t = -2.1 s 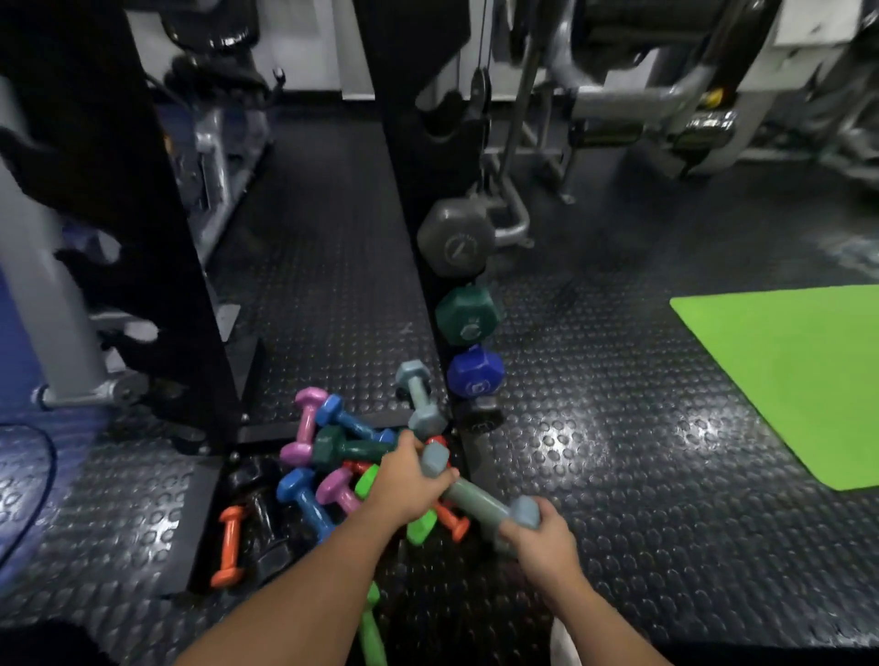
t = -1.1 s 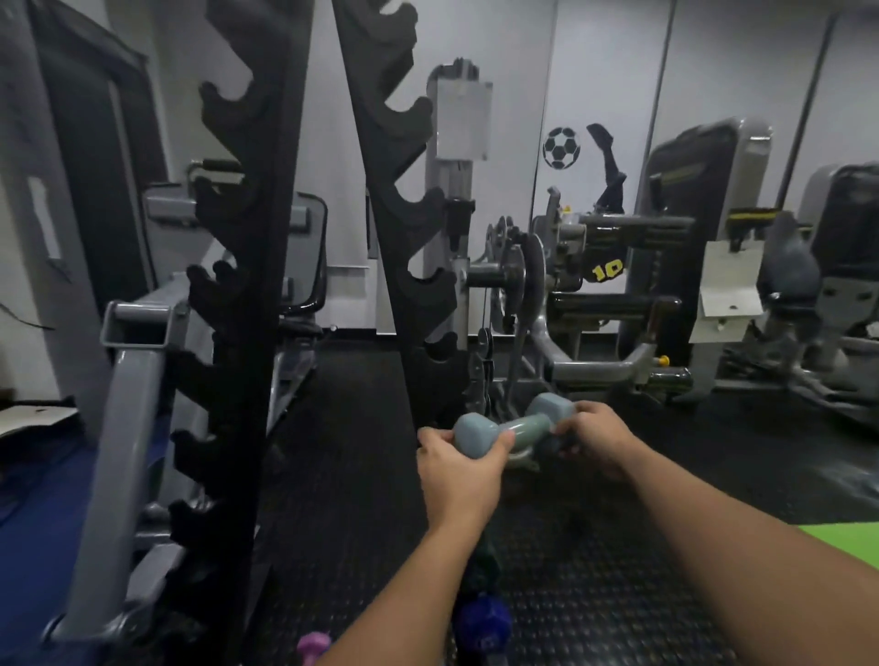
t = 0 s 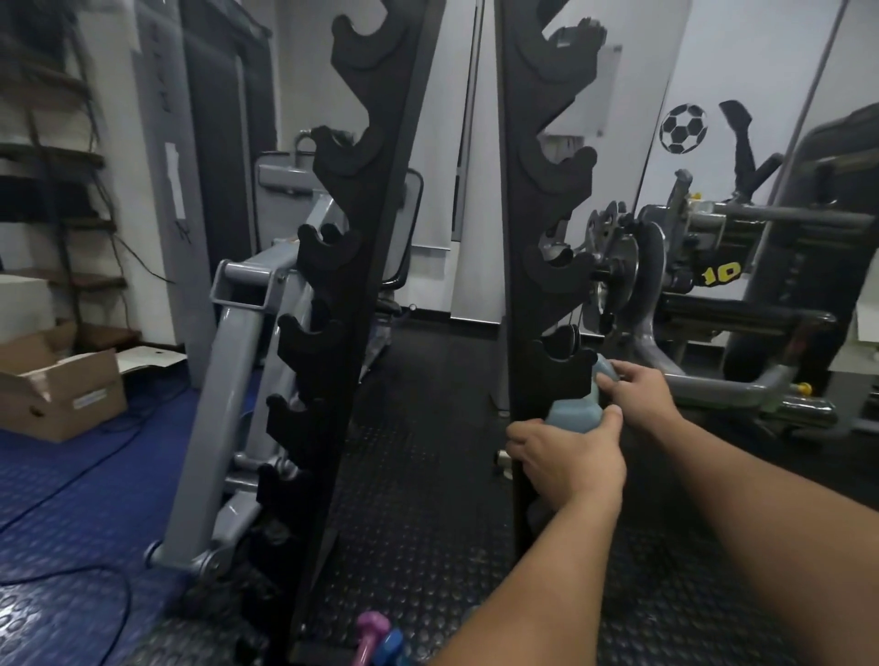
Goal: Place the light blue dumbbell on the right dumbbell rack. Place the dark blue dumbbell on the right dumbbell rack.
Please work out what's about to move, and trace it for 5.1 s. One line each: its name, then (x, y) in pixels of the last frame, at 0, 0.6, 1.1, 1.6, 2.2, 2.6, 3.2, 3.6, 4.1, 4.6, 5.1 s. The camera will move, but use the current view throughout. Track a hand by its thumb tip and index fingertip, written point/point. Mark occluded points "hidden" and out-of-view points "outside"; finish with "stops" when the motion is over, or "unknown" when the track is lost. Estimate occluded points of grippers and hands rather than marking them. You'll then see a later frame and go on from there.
light blue dumbbell: (584, 404) (563, 427) (561, 434) (565, 446) stops
left hand: (621, 405)/(543, 424) (597, 409)/(514, 420) (581, 436)/(509, 423) (577, 587)/(531, 560) outside outside outside outside outside outside outside
right hand: (597, 380)/(598, 365) (569, 378)/(561, 382) (573, 386)/(564, 400) (615, 531)/(613, 551) outside outside outside outside outside outside outside

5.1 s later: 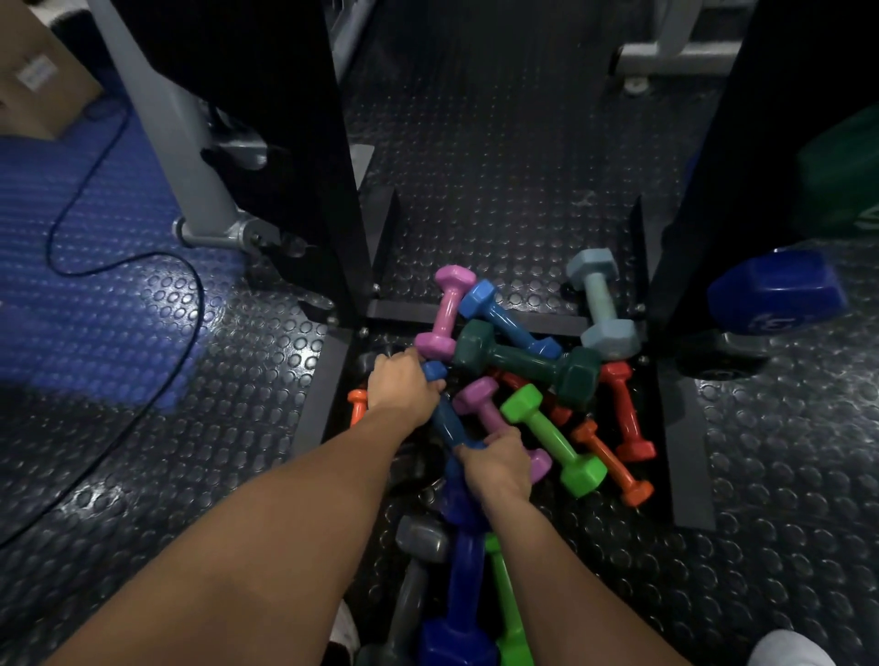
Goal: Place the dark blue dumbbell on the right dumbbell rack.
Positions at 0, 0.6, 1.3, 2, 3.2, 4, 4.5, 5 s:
blue dumbbell: (449, 422) (460, 417) (451, 379) (607, 359) hidden hidden hidden hidden
left hand: (443, 378)/(418, 365) (466, 389)/(435, 343) (431, 345)/(413, 328) (543, 269)/(524, 285) unknown
right hand: (461, 445)/(488, 439) (463, 447)/(499, 440) (477, 396)/(496, 389) (652, 354)/(670, 339) unknown

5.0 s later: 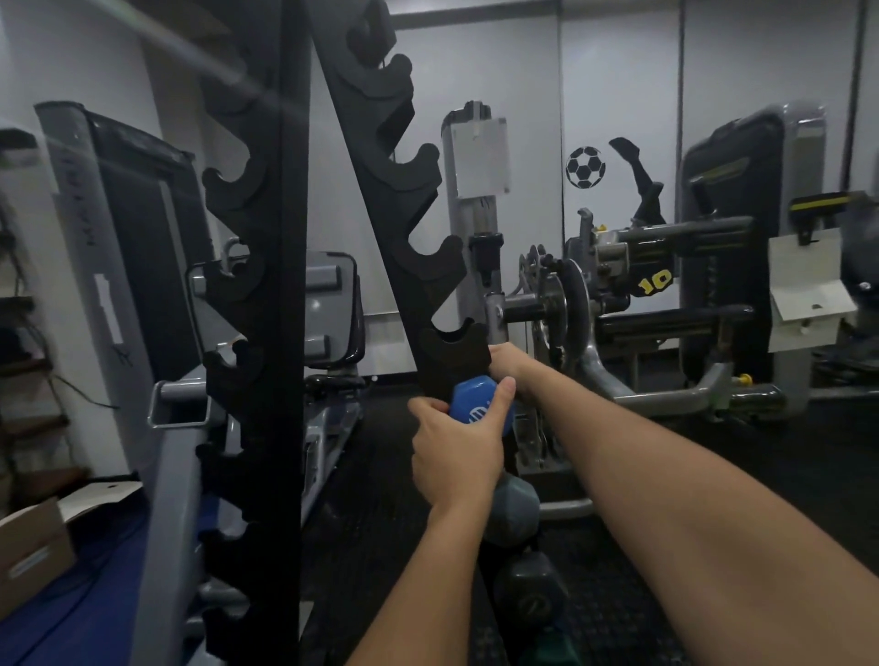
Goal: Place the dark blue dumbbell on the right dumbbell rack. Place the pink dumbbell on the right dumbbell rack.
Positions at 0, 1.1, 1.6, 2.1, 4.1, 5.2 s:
pink dumbbell: outside outside outside outside hidden (470, 493)
left hand: (510, 380)/(450, 408) outside outside outside unknown
right hand: (484, 373)/(476, 379) outside outside outside unknown

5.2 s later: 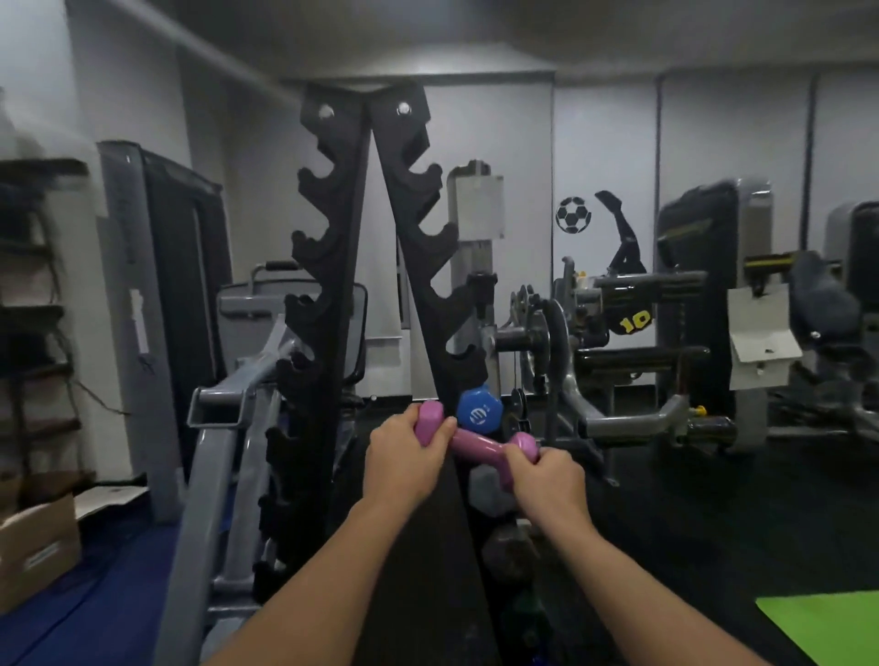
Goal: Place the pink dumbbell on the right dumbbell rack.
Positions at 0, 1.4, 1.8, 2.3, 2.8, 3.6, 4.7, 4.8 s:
pink dumbbell: (475, 445) (485, 328) (477, 333) (478, 338) (481, 341) (471, 342) stops
left hand: (454, 418)/(439, 424) (509, 329)/(460, 315) (501, 332)/(455, 318) (494, 349)/(459, 314) (486, 357)/(466, 308) (494, 363)/(448, 319) (474, 365)/(447, 318) (475, 366)/(447, 316)
right hand: (510, 447)/(508, 477) (485, 308)/(483, 306) (473, 320)/(467, 314) (474, 320)/(469, 316) (478, 330)/(472, 331) (472, 313)/(465, 332) (470, 315)/(461, 342) (475, 309)/(463, 336)

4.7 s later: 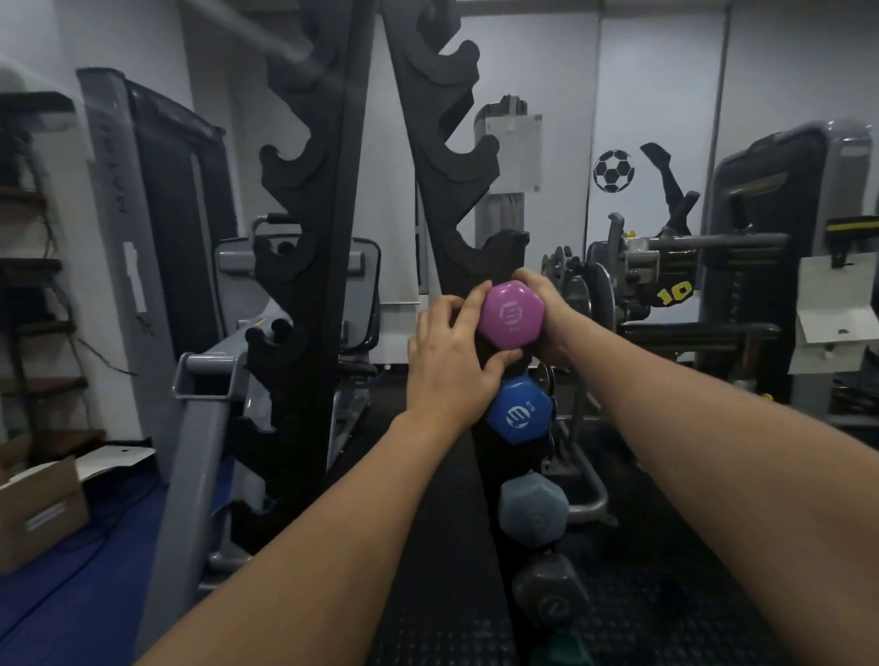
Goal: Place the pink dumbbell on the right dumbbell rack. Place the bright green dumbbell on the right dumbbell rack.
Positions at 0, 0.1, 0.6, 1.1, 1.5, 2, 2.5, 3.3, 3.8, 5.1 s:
bright green dumbbell: hidden hidden outside outside outside outside outside outside (473, 622) (499, 207)
left hand: (515, 348)/(479, 279) (518, 350)/(480, 276) (474, 429)/(456, 417) (478, 575)/(455, 541) outside outside outside outside (439, 547)/(437, 513) (532, 207)/(481, 176)
right hand: (510, 277)/(495, 313) (517, 269)/(497, 305) (530, 325)/(527, 345) (539, 489)/(549, 480) outside outside outside outside (503, 622)/(537, 608) (512, 205)/(503, 199)

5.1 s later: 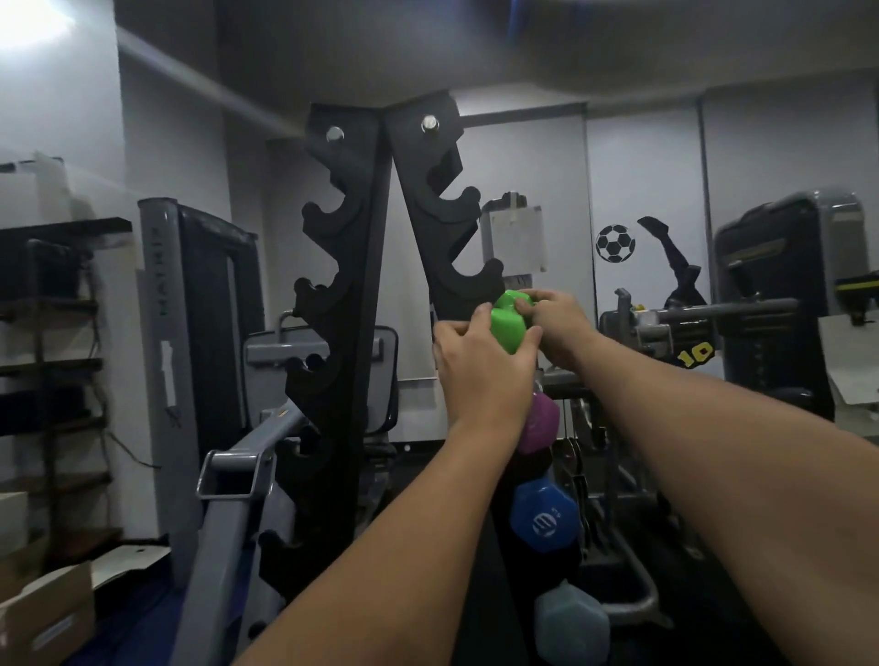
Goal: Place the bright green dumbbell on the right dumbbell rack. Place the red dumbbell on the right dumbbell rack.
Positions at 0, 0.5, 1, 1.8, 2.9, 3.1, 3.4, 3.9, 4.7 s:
left hand: (538, 324)/(489, 297) (534, 313)/(485, 303) (533, 331)/(493, 302) (488, 474)/(472, 466) outside outside outside outside outside
right hand: (520, 310)/(511, 304) (507, 336)/(503, 340) (503, 330)/(498, 331) (565, 395)/(559, 411) outside outside outside outside outside

